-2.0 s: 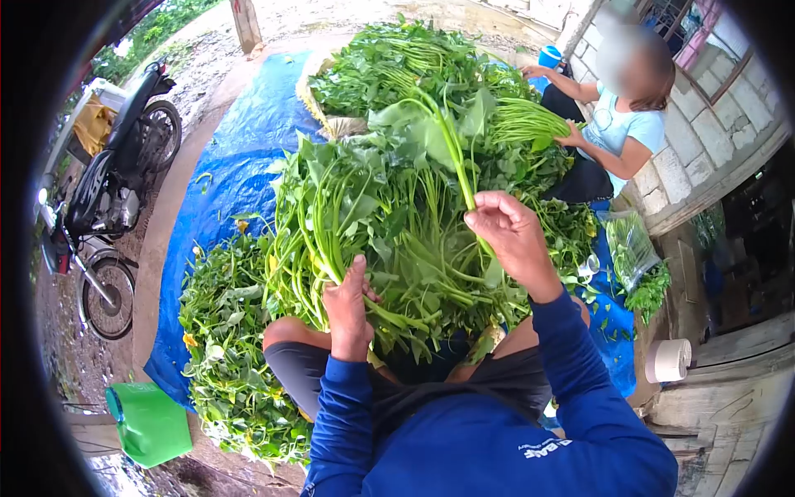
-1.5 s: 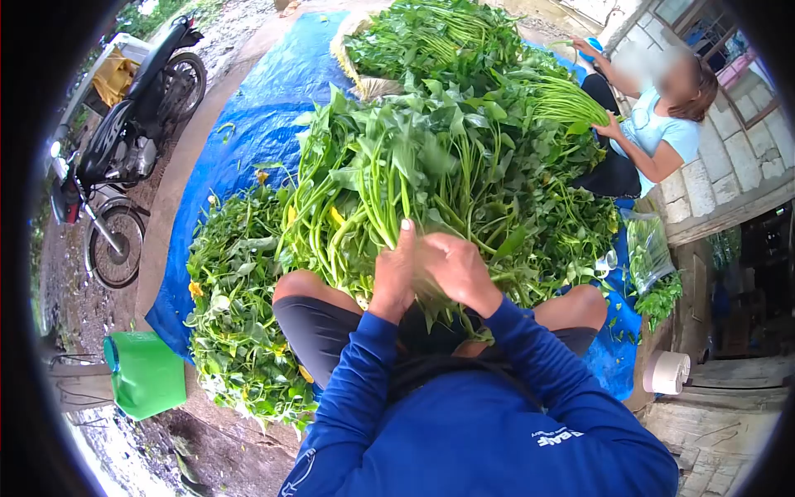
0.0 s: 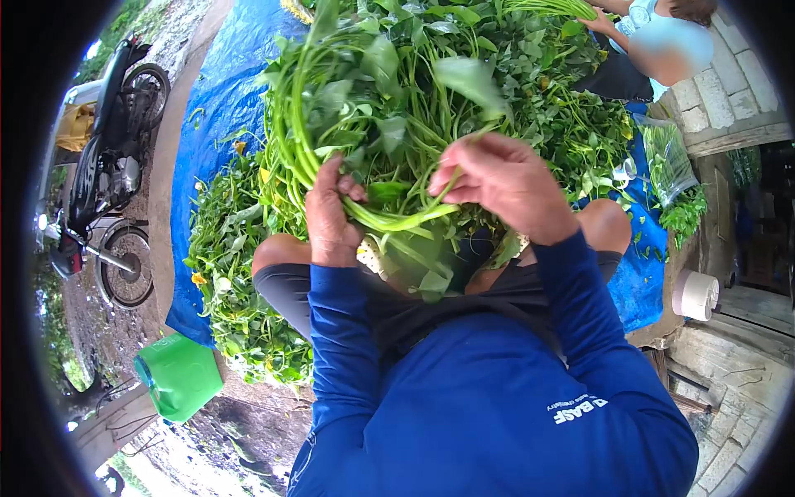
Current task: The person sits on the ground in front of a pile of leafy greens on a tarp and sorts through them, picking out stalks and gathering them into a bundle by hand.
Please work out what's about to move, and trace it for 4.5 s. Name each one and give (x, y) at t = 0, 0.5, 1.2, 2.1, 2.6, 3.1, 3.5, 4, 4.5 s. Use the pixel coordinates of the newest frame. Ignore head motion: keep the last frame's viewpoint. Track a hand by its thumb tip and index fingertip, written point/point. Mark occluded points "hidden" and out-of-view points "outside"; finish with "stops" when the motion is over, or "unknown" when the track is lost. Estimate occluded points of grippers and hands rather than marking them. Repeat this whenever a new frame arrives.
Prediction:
bundle of leafy green stalks: (304, 143) (280, 129) (262, 131) (272, 144) (286, 121) (329, 121) (339, 149) (290, 146) (310, 137)
leafy green stalk: hidden hidden hidden outside (488, 9) (382, 67) hidden hidden hidden
left hand: (333, 156)/(338, 162) (319, 135)/(322, 146) (295, 157)/(299, 172) (310, 162)/(307, 169) (336, 151)/(329, 156) (369, 143)/(379, 159) (376, 174)/(385, 178) (332, 174)/(337, 179) (346, 167)/(351, 181)
right hand: (465, 147)/(443, 159) (399, 230)/(396, 248) (639, 186)/(653, 168) (517, 72)/(496, 63) (524, 92)/(522, 72) (433, 143)/(429, 124) (391, 215)/(390, 208) (448, 107)/(456, 104) (485, 38)/(485, 33)

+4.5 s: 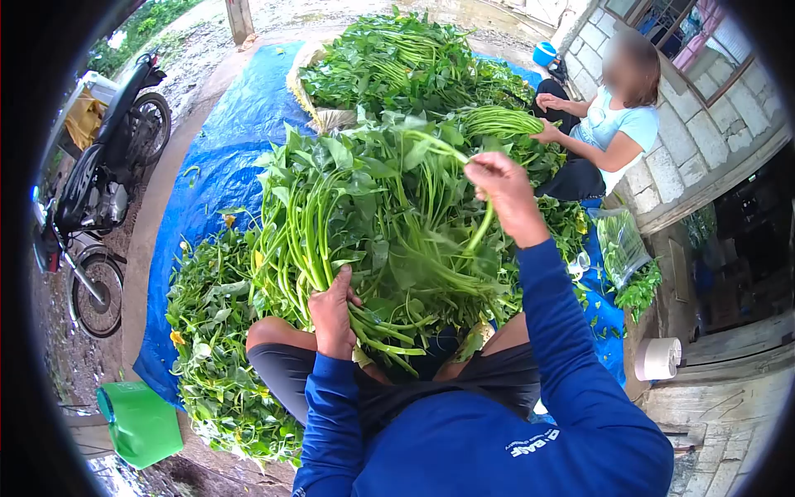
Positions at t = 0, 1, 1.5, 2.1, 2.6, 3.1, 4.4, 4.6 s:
bundle of leafy green stalks: (317, 236) (336, 242) (340, 248) (281, 243) (269, 248) (236, 253) (285, 242) (286, 234)
leafy green stalk: (457, 155) (419, 176) hidden hidden hidden hidden hidden hidden
leafy green stalk: hidden hidden hidden hidden hidden hidden (431, 116) (447, 126)
left hand: (345, 268)/(347, 280) (367, 272)/(368, 283) (368, 280)/(379, 287) (316, 251)/(320, 255) (304, 254)/(307, 259) (267, 260)/(271, 266) (324, 269)/(328, 279) (325, 272)/(332, 281)
right hand: (467, 170)/(467, 165) (459, 236)/(456, 223) (383, 306)/(386, 304) (420, 263)/(422, 276) (398, 349)/(391, 354) (431, 306)/(431, 309) (453, 156)/(448, 152) (472, 164)/(463, 167)

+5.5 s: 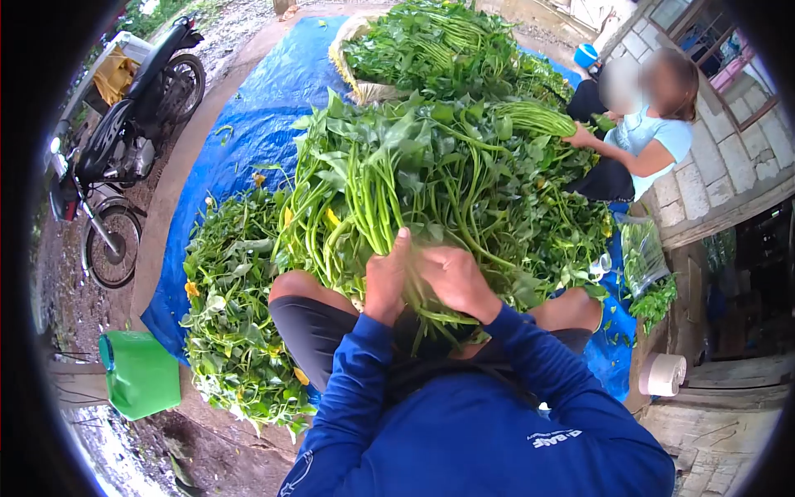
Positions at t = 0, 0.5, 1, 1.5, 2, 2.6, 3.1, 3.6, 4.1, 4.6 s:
bundle of leafy green stalks: (375, 205) (374, 211) (371, 204) (376, 214) (371, 212) (387, 172) (256, 213) (335, 184) (347, 183) (387, 185)
leafy green stalk: hidden hidden hidden hidden hidden hidden hidden (454, 133) (547, 88) (510, 134)
left hand: (402, 233)/(411, 251) (418, 249)/(417, 260) (414, 250)/(413, 251) (410, 254)/(411, 265) (402, 250)/(404, 260) (433, 257)/(433, 253) (299, 234)/(303, 245) (371, 233)/(371, 244) (379, 233)/(379, 245) (425, 229)/(421, 237)
right hand: (420, 265)/(422, 262) (407, 207)/(415, 202) (409, 189)/(411, 184) (436, 193)/(431, 192) (441, 211)/(436, 213) (343, 211)/(336, 185) (505, 148)/(504, 147) (473, 143)/(477, 142) (539, 100)/(544, 109) (505, 177)/(513, 161)

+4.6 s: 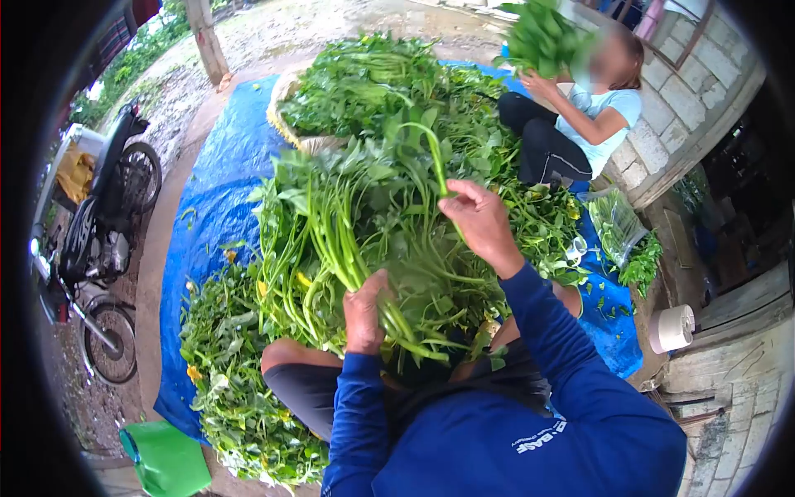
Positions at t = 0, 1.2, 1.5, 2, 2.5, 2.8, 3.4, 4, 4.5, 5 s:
bundle of leafy green stalks: (338, 242) (310, 256) (327, 252) (331, 252) (333, 253) (332, 253) (338, 253) (347, 259) (357, 256) (353, 260)
leafy green stalk: hidden hidden hidden (463, 156) (472, 169) (468, 167) (447, 138) hidden hidden hidden
left hand: (382, 273)/(382, 281) (341, 276)/(349, 287) (357, 274)/(363, 288) (361, 274)/(366, 293) (361, 275)/(368, 292) (362, 279)/(368, 294) (373, 273)/(369, 279) (386, 287)/(387, 280) (383, 284)/(391, 289) (376, 285)/(380, 291)
right hand: (443, 204)/(448, 186) (409, 266)/(406, 253) (426, 235)/(431, 237) (451, 191)/(455, 191) (479, 149)/(474, 154) (477, 156)/(472, 157) (445, 166)/(453, 155) (371, 275)/(370, 275) (396, 320)/(397, 309) (391, 330)/(386, 307)

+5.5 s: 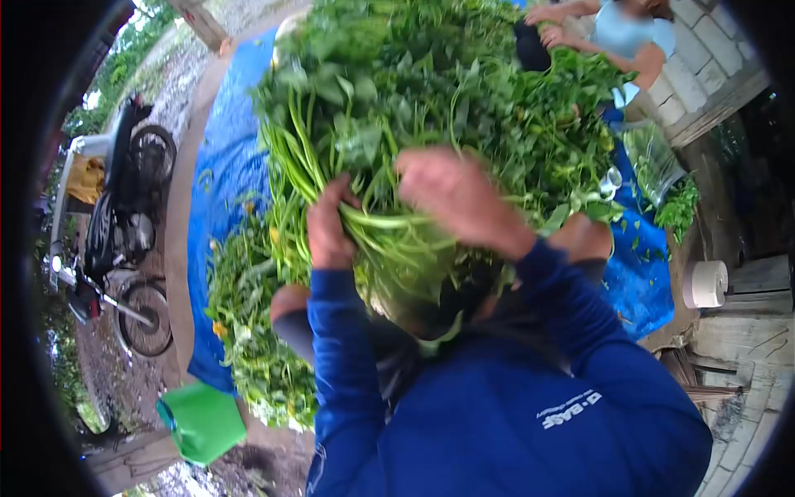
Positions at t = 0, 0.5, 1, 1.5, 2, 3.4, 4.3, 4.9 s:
bundle of leafy green stalks: (311, 162) (304, 164) (311, 167) (290, 169) (284, 168) (284, 168) (275, 182) (225, 208)
left hand: (341, 179)/(346, 193) (333, 170)/(334, 177) (341, 172)/(344, 182) (321, 172)/(323, 184) (330, 177)/(337, 190) (319, 172)/(324, 187) (309, 170)/(317, 182) (252, 211)/(260, 224)
right hand: (408, 192)/(403, 171) (444, 244)/(443, 228) (461, 206)/(455, 212) (470, 230)/(471, 227) (418, 219)/(409, 227) (454, 243)/(459, 244) (409, 237)/(404, 235) (449, 212)/(450, 215)

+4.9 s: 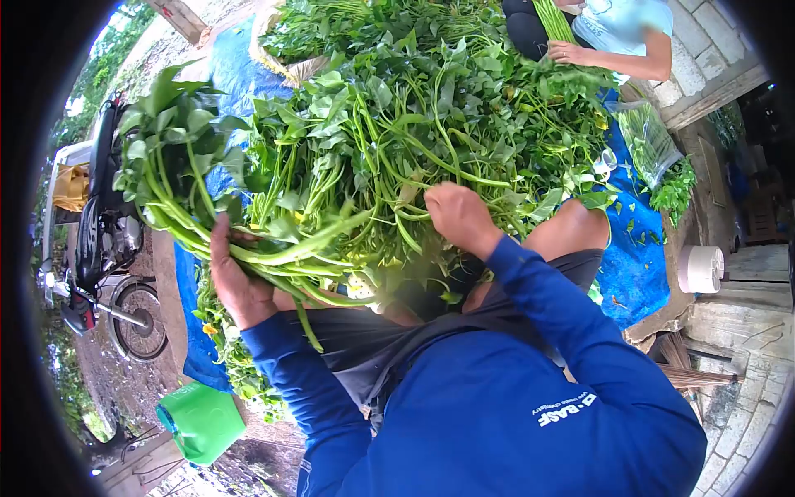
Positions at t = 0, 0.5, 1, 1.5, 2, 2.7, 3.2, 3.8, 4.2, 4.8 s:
bundle of leafy green stalks: (193, 217) (233, 230) (250, 226) (266, 215) (314, 188) (299, 203) (266, 222) (295, 204) (309, 191) (323, 196)
leafy green stalk: hidden (374, 143) (396, 95) (433, 11) (336, 143) hidden hidden hidden hidden hidden
leafy green stalk: hidden hidden hidden hidden hidden hidden hidden (409, 100) (372, 16) (339, 163)
left hand: (220, 217)/(230, 229) (263, 233)/(271, 242) (281, 232)/(291, 244) (301, 220)/(310, 233) (344, 202)/(360, 209) (339, 214)/(344, 219) (307, 229)/(316, 238) (339, 222)/(339, 224) (354, 210)/(349, 207) (353, 222)/(368, 216)
right hand: (432, 201)/(433, 204) (380, 162)/(385, 157) (396, 103)/(392, 67) outside (347, 184)/(346, 165) (364, 273)/(368, 243) (408, 163)/(411, 163) (408, 113)/(411, 100) (388, 59)/(390, 33) (343, 203)/(346, 188)

